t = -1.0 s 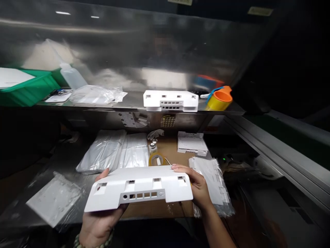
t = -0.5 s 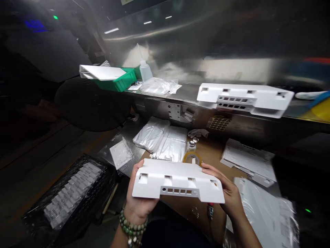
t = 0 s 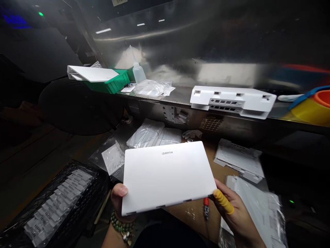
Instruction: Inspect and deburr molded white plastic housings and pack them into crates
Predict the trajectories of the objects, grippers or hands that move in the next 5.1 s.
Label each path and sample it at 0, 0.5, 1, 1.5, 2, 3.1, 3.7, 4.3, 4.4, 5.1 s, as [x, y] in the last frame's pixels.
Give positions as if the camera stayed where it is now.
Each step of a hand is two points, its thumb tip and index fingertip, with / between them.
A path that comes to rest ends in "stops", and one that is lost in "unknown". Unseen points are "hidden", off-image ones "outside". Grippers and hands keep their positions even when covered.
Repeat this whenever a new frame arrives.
white plastic router housing: [168, 176] [163, 176] [166, 178] [165, 182] [142, 173] [143, 159] [145, 162] [148, 161] [146, 164] [144, 166]
small white wiping pad: hidden hidden [187, 162] [187, 162] [187, 161] [185, 145] [158, 154] [150, 165] [165, 146] [152, 164]
left hand: [126, 187]/[146, 161] [137, 169]/[142, 165] [149, 187]/[152, 183] [150, 194]/[155, 185] [138, 183]/[140, 176] [140, 173]/[139, 165] [145, 176]/[151, 165] [144, 178]/[149, 168] stops
right hand: [211, 192]/[205, 175] [203, 189]/[199, 172] [205, 181]/[201, 173] [200, 181]/[194, 175] [186, 161]/[188, 160] [187, 143]/[187, 145] [160, 161]/[155, 159] [159, 162]/[154, 160] [167, 152]/[162, 151] [159, 161]/[155, 160]

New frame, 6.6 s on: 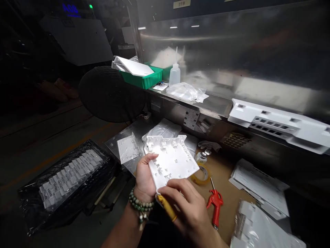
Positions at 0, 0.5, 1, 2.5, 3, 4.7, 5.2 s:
white plastic router housing: [172, 163] [169, 163] [163, 166] [168, 187] [168, 194] hidden hidden
red air blow gun: [216, 203] [216, 203] [216, 203] [216, 203] [216, 203] [153, 224] [167, 222]
small white wiping pad: [158, 196] [169, 192] [203, 172] [177, 173] [193, 163] [199, 173] [199, 173]
left hand: [158, 154]/[167, 146] [156, 157]/[165, 147] [141, 162]/[151, 139] [172, 186]/[175, 168] [169, 190]/[169, 166] unknown
right hand: [169, 200]/[163, 193] [175, 195]/[170, 189] [215, 175]/[208, 171] [187, 178]/[183, 171] [196, 169]/[193, 166] [152, 234]/[158, 232] [166, 234]/[167, 233]

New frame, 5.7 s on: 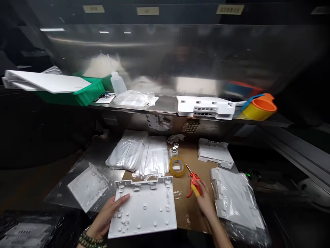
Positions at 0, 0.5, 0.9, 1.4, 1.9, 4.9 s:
white plastic router housing: [144, 207] [196, 190] [207, 197] [166, 178] [164, 177] hidden
left hand: [131, 196]/[133, 194] [158, 173]/[157, 171] [156, 166]/[155, 165] stops
right hand: [190, 185]/[191, 182] [225, 199]/[212, 191] [234, 209]/[225, 200] [172, 185]/[171, 186] [169, 184]/[168, 184] unknown

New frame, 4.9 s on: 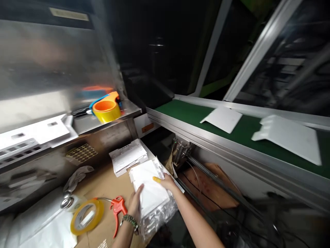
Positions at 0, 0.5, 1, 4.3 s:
white plastic router housing: hidden [167, 219] outside hidden
clear plastic bag: hidden [168, 227] outside hidden
stack of bagged white housings: hidden [166, 236] outside hidden

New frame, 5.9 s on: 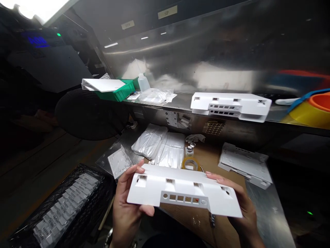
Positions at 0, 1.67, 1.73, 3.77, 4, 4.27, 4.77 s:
white plastic router housing: [183, 191] [133, 187] [133, 189] hidden [142, 187] [143, 188] [145, 190]
small white wiping pad: hidden [189, 149] [188, 149] [159, 180] [159, 178] [165, 176] [163, 182]
left hand: [151, 206]/[135, 167] [110, 198]/[114, 181] [110, 198]/[113, 181] unknown
right hand: [220, 198]/[219, 183] [189, 150]/[190, 149] [187, 150]/[189, 149] [167, 186]/[165, 181] [164, 186]/[160, 182] [170, 182]/[167, 178] [169, 191]/[164, 178]

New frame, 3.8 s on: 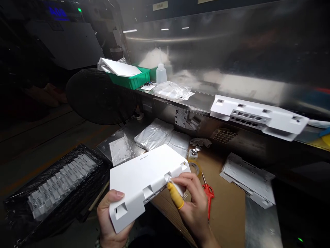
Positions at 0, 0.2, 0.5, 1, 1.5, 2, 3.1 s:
white plastic router housing: hidden [147, 182] [147, 183] [149, 186] [140, 183] [146, 186] [148, 188]
small white wiping pad: [168, 179] [168, 177] [174, 177] [171, 182] [144, 192] [197, 172] [210, 170]
right hand: [176, 187]/[174, 181] [172, 186]/[169, 182] [179, 184]/[177, 179] [175, 193]/[174, 178] [148, 200]/[145, 197] [196, 174]/[197, 168] [209, 175]/[207, 169]

